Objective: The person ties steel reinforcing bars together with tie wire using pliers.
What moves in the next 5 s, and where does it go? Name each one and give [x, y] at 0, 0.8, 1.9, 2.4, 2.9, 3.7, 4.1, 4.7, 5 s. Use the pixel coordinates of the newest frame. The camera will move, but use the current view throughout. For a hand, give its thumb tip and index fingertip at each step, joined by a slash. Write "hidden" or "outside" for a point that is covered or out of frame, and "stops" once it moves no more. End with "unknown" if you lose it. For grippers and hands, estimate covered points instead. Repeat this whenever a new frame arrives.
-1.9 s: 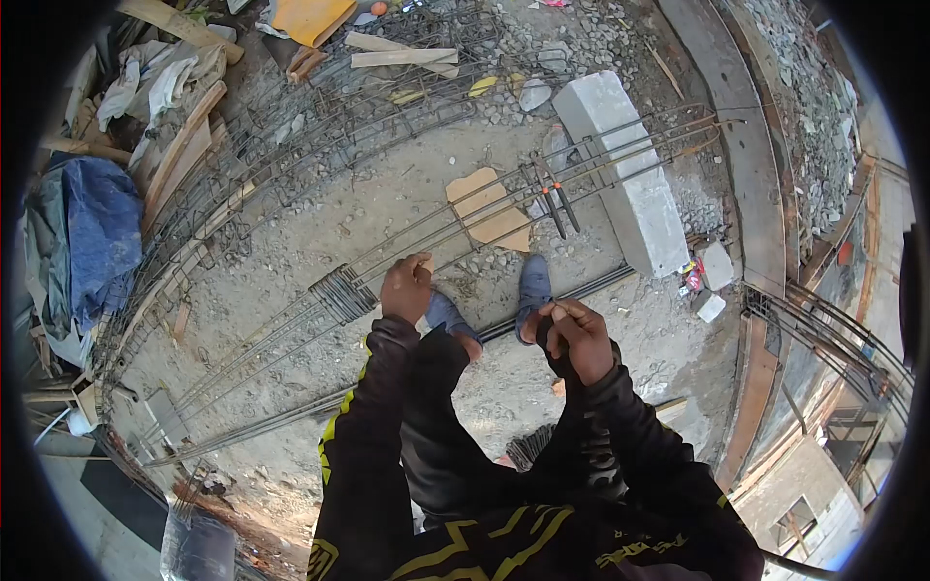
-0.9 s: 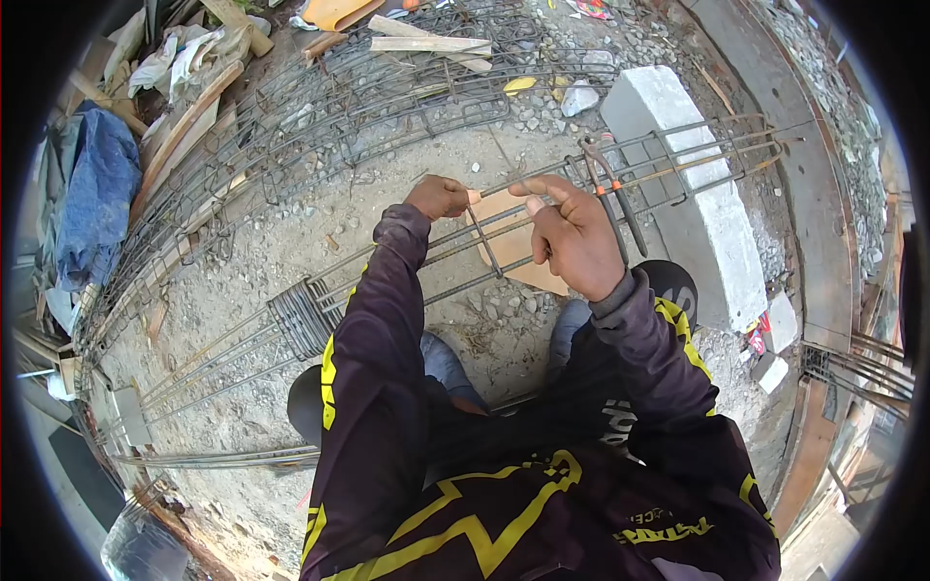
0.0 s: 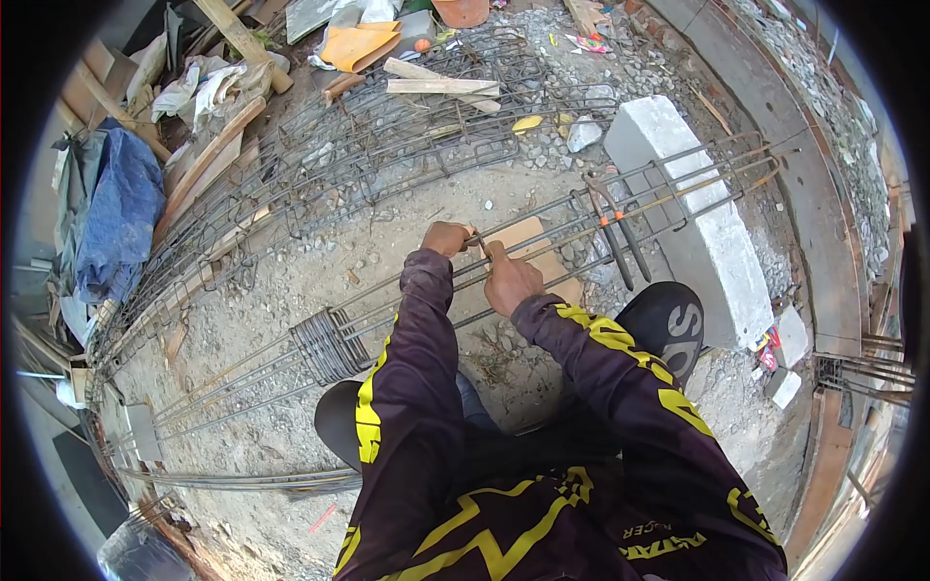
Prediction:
piece of thin tie wire: [478, 240] [476, 228] [476, 223] [478, 214] [483, 225] [495, 243] [502, 253] [499, 240] [497, 239]
left hand: [474, 238]/[468, 241] [477, 236]/[475, 232] [488, 233]/[478, 238] [489, 229]/[476, 221] stops
right hand: [496, 275]/[497, 255] [486, 230]/[491, 226] [487, 217]/[480, 212] [474, 200]/[493, 197] [489, 218]/[490, 221] [527, 272]/[511, 248] [513, 260]/[524, 243] [510, 248]/[515, 240] [519, 243]/[512, 235]

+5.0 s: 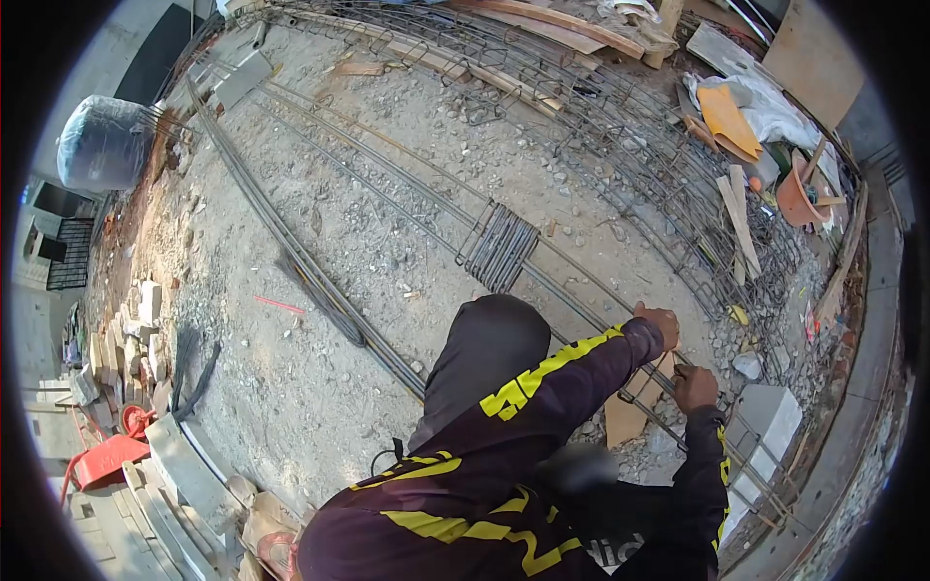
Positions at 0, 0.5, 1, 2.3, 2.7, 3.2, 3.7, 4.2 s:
pliers with black and orange handles: [720, 430] [720, 430] [720, 430] [720, 430] [720, 430] [720, 430] [731, 440] [762, 411]
small bundle of tie wires: hidden hidden hidden [677, 335] [685, 326] [699, 322] stops
piece of thin tie wire: [672, 359] [673, 357] [674, 354] [684, 342] [679, 331] [691, 334] stops
left hand: [674, 344]/[669, 334] [673, 345]/[669, 337] [676, 348]/[664, 343] [670, 352]/[679, 303] [669, 348]/[679, 299] [667, 349]/[681, 307] [667, 358]/[663, 342] [664, 361]/[661, 353]
right hand: [678, 380]/[679, 370] [681, 377]/[679, 365] [673, 378]/[672, 369] [696, 353]/[698, 344] [688, 331]/[691, 326] [744, 344]/[762, 333] [723, 449]/[724, 438] [740, 438]/[766, 399]

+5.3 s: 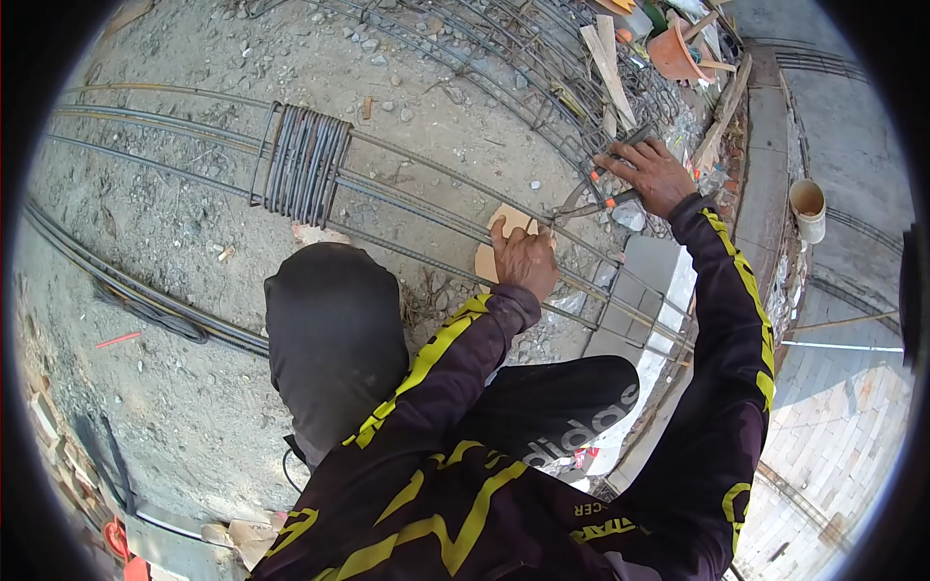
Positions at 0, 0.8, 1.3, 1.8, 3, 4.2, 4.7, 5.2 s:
pliers with black and orange handles: [602, 189] [576, 194] [610, 191] [591, 227] [593, 236] [637, 207] [621, 206] [617, 210]
left hand: [546, 248]/[545, 237] [541, 252]/[542, 229] [544, 252]/[544, 228] [545, 250]/[542, 231] [561, 291]/[549, 278] [573, 187]/[560, 190] [581, 183]/[571, 189] [587, 188]/[577, 195]
right hand: [640, 180]/[600, 154] [581, 197]/[582, 186] [636, 213]/[646, 200] [615, 264]/[630, 253] [612, 269]/[629, 272] [649, 206]/[621, 182] [637, 215]/[614, 180] [645, 207]/[640, 189]

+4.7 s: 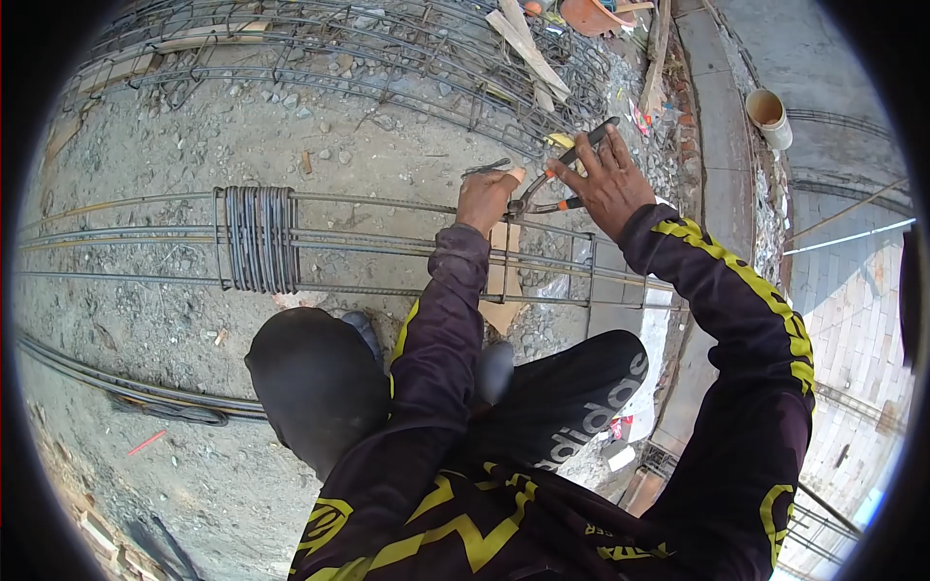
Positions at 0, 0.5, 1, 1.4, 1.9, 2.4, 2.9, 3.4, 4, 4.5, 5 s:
pliers with black and orange handles: [559, 186] [564, 191] [561, 205] [567, 216] [565, 196] [544, 174] [552, 175] [559, 177] [560, 180] [526, 206] [513, 208]
left hand: [522, 172]/[517, 180] [530, 175]/[524, 184] [543, 189]/[534, 202] [574, 236]/[535, 188] [576, 216]/[535, 188] [561, 199]/[539, 201] [586, 176]/[561, 164] [586, 202]/[567, 177] [579, 214]/[563, 183] [586, 214]/[579, 191] [565, 202]/[553, 180]
right hand: [586, 186]/[553, 159] [592, 175]/[582, 159] [584, 190]/[586, 190] [593, 210]/[590, 207] [577, 208]/[578, 185] [553, 149]/[554, 137] [568, 153]/[564, 143] [578, 164]/[580, 156] [605, 187]/[601, 169] [572, 178]/[577, 171] [563, 172]/[563, 154]

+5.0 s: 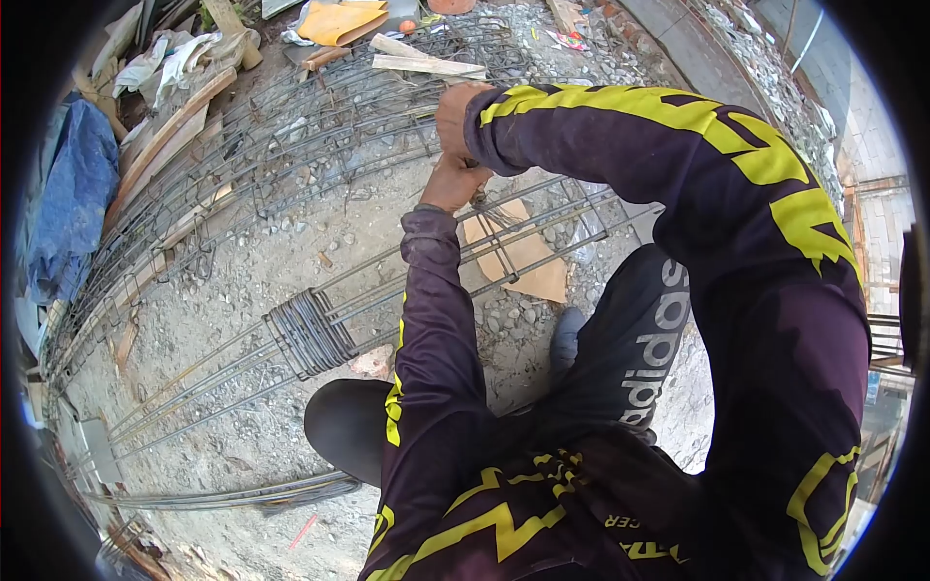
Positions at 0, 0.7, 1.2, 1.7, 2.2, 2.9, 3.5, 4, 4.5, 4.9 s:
pliers with black and orange handles: [478, 196] [489, 172] [506, 154] [549, 210] [561, 211] stops
piece of thin tie wire: hidden hidden [456, 150] [479, 112] [568, 193] [358, 257] [418, 276] [413, 356] [402, 360] [423, 352]
stack of steel stirrups: [310, 333] [310, 333] [310, 333] [310, 333] [310, 333] [310, 333] [292, 330] [290, 328] [270, 345] [258, 359]
rectangular steel stirrup: hidden hidden hidden hidden hidden hidden [340, 327] [349, 324] [348, 312] [350, 310]
left hand: [497, 166]/[484, 155] [462, 169]/[458, 183] [443, 136]/[452, 133] [480, 65]/[484, 54] [583, 192]/[550, 215] [353, 339]/[307, 240] [353, 359]/[327, 284] [363, 367]/[332, 288] [305, 378]/[277, 322] [365, 360]/[329, 279]
right hand: [482, 144]/[473, 129] [514, 142]/[512, 136] [548, 136]/[516, 126] [573, 249]/[574, 218] [573, 194]/[572, 170] [394, 243]/[386, 241] [453, 283]/[446, 284] [457, 366]/[444, 368] [434, 358]/[424, 360] [461, 364]/[449, 360]

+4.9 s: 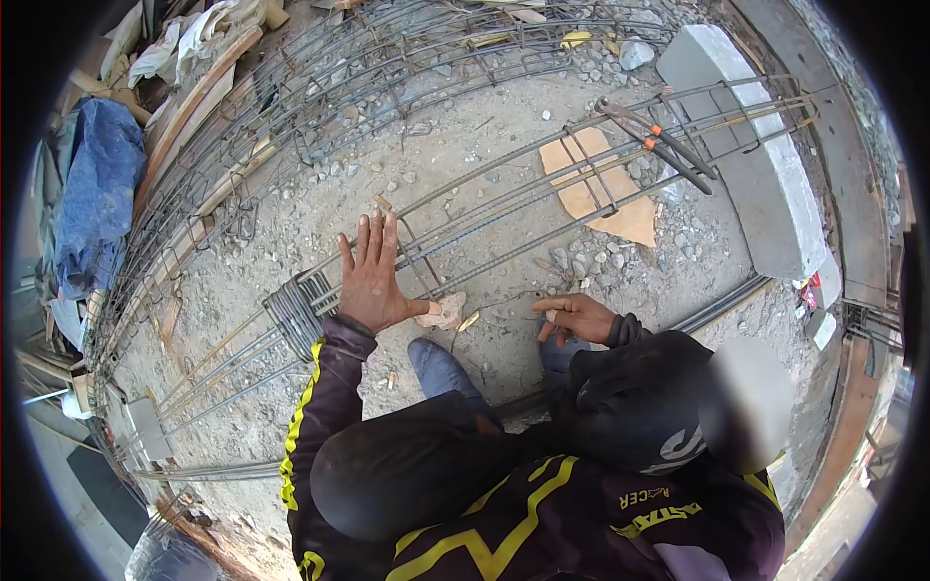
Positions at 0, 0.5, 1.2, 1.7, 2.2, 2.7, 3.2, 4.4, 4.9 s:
piece of thin tie wire: [503, 301] [510, 298] [498, 303] [495, 304] [516, 271] [484, 284] [508, 295] [484, 295] [493, 287]
rectangular steel stirrup: [416, 253] [440, 257] [470, 237] [469, 232] [468, 223] stops
left hand: [436, 312]/[389, 216] [462, 301]/[426, 204] [493, 280]/[456, 189] [494, 281]/[463, 188] [502, 278]/[504, 265] [473, 269]/[483, 277] [499, 304]/[503, 294] [471, 256]/[463, 266] [477, 250]/[476, 262]
right hand: [549, 314]/[533, 310] [554, 315]/[538, 309] [541, 315]/[523, 308] [548, 308]/[526, 302] [534, 260]/[510, 263] [501, 289]/[486, 309] [522, 305]/[515, 325] [496, 280]/[537, 189] [500, 270]/[464, 203]

